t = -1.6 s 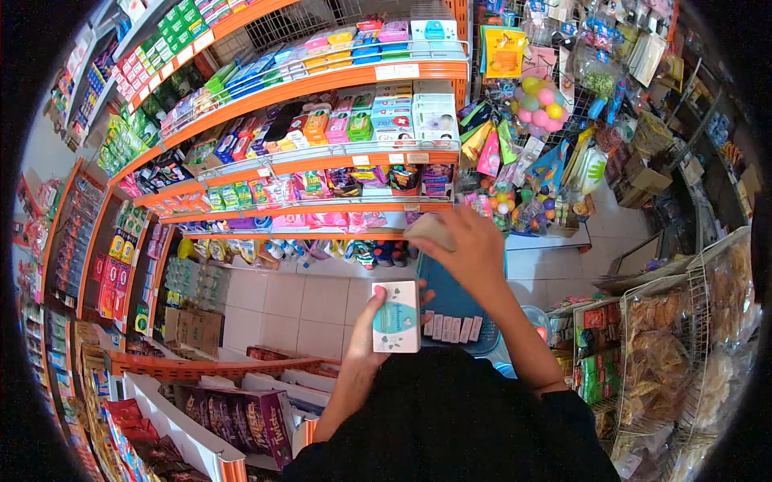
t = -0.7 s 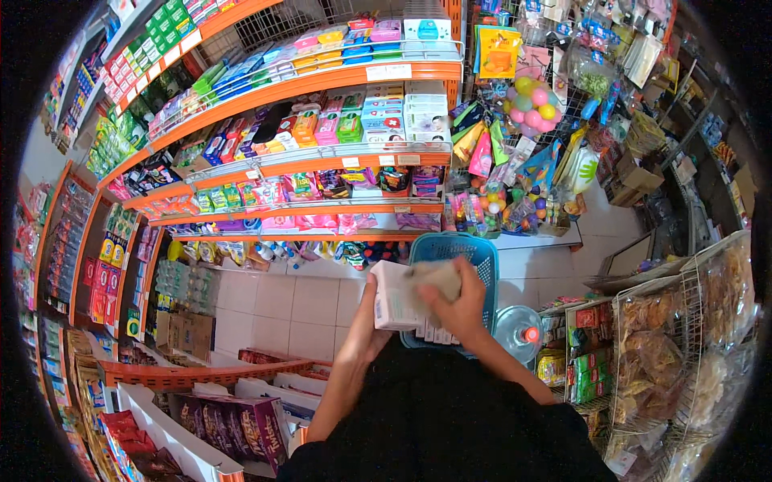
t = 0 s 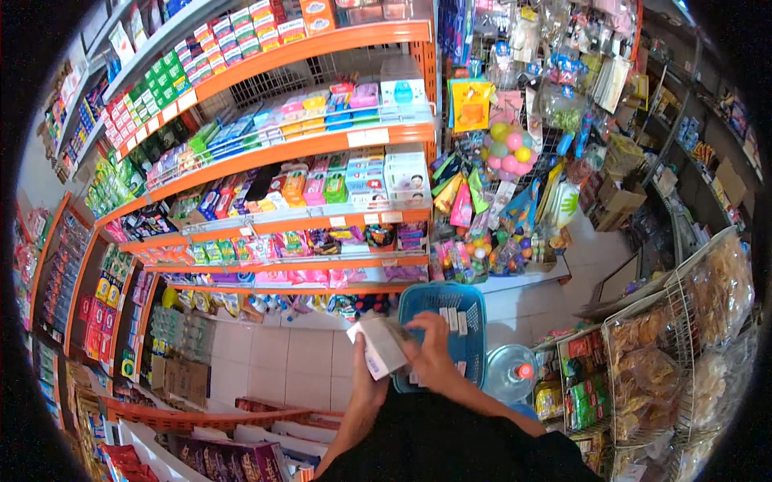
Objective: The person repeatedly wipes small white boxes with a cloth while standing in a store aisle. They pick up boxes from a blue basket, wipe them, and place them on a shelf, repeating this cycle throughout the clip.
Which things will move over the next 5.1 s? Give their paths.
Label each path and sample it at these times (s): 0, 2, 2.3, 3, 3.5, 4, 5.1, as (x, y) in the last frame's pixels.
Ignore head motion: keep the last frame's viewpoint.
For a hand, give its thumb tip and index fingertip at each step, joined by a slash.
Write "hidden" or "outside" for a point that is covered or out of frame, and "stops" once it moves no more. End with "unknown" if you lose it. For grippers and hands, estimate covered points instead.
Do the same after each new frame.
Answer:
beige wiping cloth: (393, 330) (334, 382) (329, 377) (351, 404) (356, 406) (370, 350) (402, 337)
white and teal soap box: (378, 347) (401, 96) stops
white and teal soap box: (444, 318) (444, 318) (444, 318) (444, 318) (443, 317) (388, 365) (390, 376)
left hand: (361, 337)/(384, 330) (317, 378)/(324, 366) (313, 373)/(321, 362) (340, 395)/(343, 393) (347, 402)/(351, 401) (375, 366)/(381, 364) (360, 351)/(376, 321)
right hand: (398, 348)/(410, 325) (423, 96)/(421, 85) (456, 113)/(460, 98) (442, 337)/(450, 324) (441, 331)/(451, 321) (408, 367)/(404, 368) (396, 332)/(411, 310)

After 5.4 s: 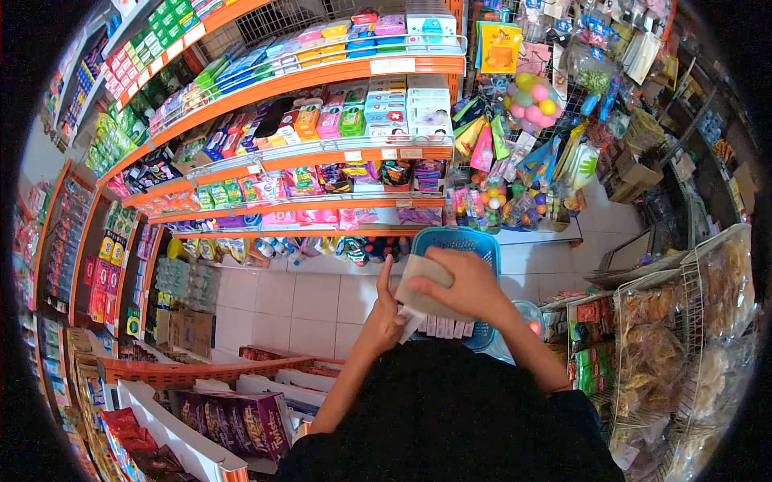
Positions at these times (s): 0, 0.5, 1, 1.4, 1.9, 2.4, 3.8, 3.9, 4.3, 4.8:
beige wiping cloth: (423, 284) (399, 321) (430, 292) (436, 250) (441, 278) (465, 271) (439, 252) (436, 254) (440, 237) (368, 240)
white and teal soap box: (410, 322) (380, 277) (387, 261) (404, 293) (408, 278) (434, 313) (411, 300) (405, 300) (390, 291) (375, 284)
left hand: (401, 318)/(379, 257) (345, 249)/(381, 250) (368, 243)/(394, 236) (384, 263)/(405, 260) (392, 263)/(418, 260) (416, 301)/(429, 294) (390, 277)/(409, 271) (388, 276)/(412, 273) (355, 272)/(395, 262) (340, 285)/(367, 263)
right hand: (419, 274)/(434, 256) (396, 331)/(410, 306) (432, 285)/(450, 274) (430, 252)/(449, 228) (449, 256)/(438, 249) (458, 253)/(459, 244) (436, 247)/(449, 234) (440, 243)/(447, 237) (441, 230)/(458, 219) (397, 283)/(401, 273)

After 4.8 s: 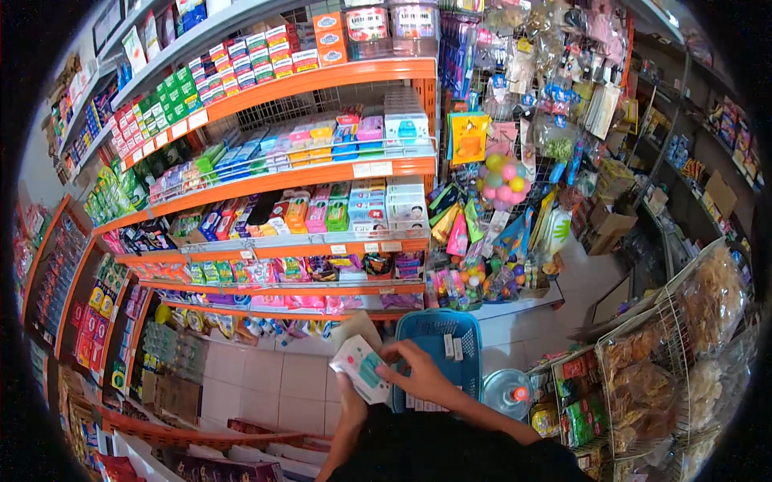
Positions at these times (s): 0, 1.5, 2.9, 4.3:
beige wiping cloth: (356, 330) (306, 384) (316, 385) (318, 393)
white and teal soap box: (363, 369) (400, 126) stops
left hand: (332, 369)/(356, 350) (313, 389)/(308, 377) (324, 391)/(316, 380) (326, 399)/(318, 388)
right hand: (383, 368)/(386, 358) (418, 136)/(416, 120) (403, 132)/(409, 110) (409, 136)/(406, 118)

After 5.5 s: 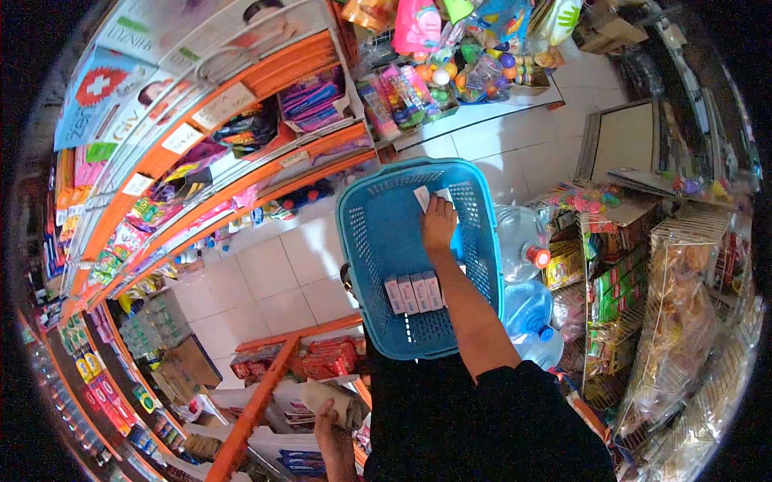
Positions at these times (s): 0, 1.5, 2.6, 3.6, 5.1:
beige wiping cloth: (333, 402) outside outside outside outside
white and teal soap box: (425, 200) outside outside outside outside
left hand: (331, 412)/(333, 400) outside/(292, 475) outside outside outside/(288, 472)
right hand: (423, 213)/(434, 196) outside outside outside outside

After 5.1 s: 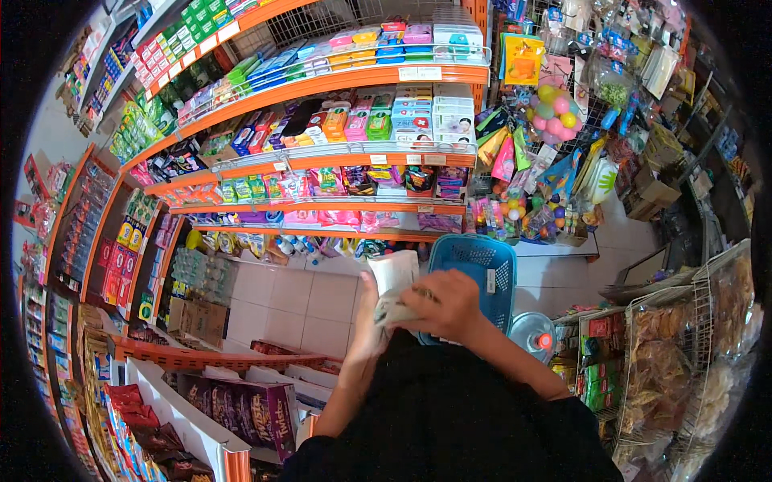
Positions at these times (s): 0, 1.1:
beige wiping cloth: (401, 310) (446, 280)
white and teal soap box: (394, 277) (412, 313)
left hand: (359, 276)/(389, 268) (418, 332)/(405, 289)
right hand: (406, 309)/(422, 283) (431, 288)/(444, 260)

